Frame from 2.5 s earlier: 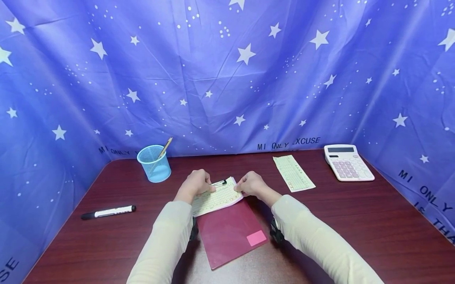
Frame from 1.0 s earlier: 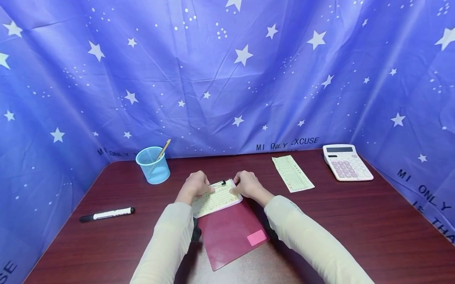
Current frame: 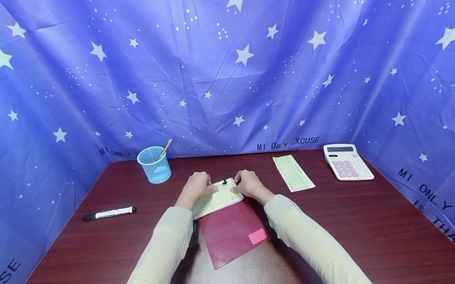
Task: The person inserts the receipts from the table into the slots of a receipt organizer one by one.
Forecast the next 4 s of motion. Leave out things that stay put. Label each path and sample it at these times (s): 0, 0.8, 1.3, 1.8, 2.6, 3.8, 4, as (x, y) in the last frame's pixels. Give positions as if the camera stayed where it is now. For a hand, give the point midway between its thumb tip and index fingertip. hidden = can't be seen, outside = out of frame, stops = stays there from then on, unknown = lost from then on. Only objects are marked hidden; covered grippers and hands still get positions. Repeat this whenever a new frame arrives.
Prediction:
pale yellow receipt: (294, 173) (294, 173) (294, 173) (292, 173) (292, 173) (272, 163) (262, 170)
right hand: (237, 188) (237, 188) (240, 185) (296, 170) (310, 186) (296, 163) (288, 169)

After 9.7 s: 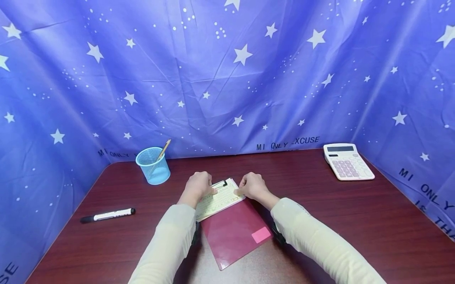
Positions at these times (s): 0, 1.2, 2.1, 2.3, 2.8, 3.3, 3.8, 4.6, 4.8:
maroon clipboard with metal clip: (231, 223) (231, 223) (229, 222) (229, 222) (233, 219) (241, 210) (244, 203) (243, 200) (243, 200)
pale yellow receipt: (218, 200) (219, 200) (218, 200) (219, 198) (219, 196) (234, 187) (237, 182) stops
left hand: (216, 192) (216, 192) (212, 197) (209, 207) (214, 214) (226, 203) (229, 195) (229, 191) unknown
right hand: (241, 192) (242, 193) (244, 193) (242, 197) (241, 209) (252, 202) (255, 197) (254, 193) (254, 193)

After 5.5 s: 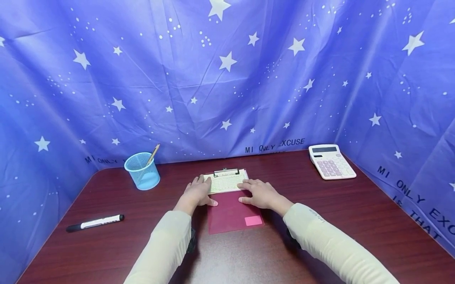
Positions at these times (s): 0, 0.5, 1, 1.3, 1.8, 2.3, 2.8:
right hand: (242, 194) (244, 178) (232, 173) (232, 173) (231, 173) (231, 172) (237, 169)

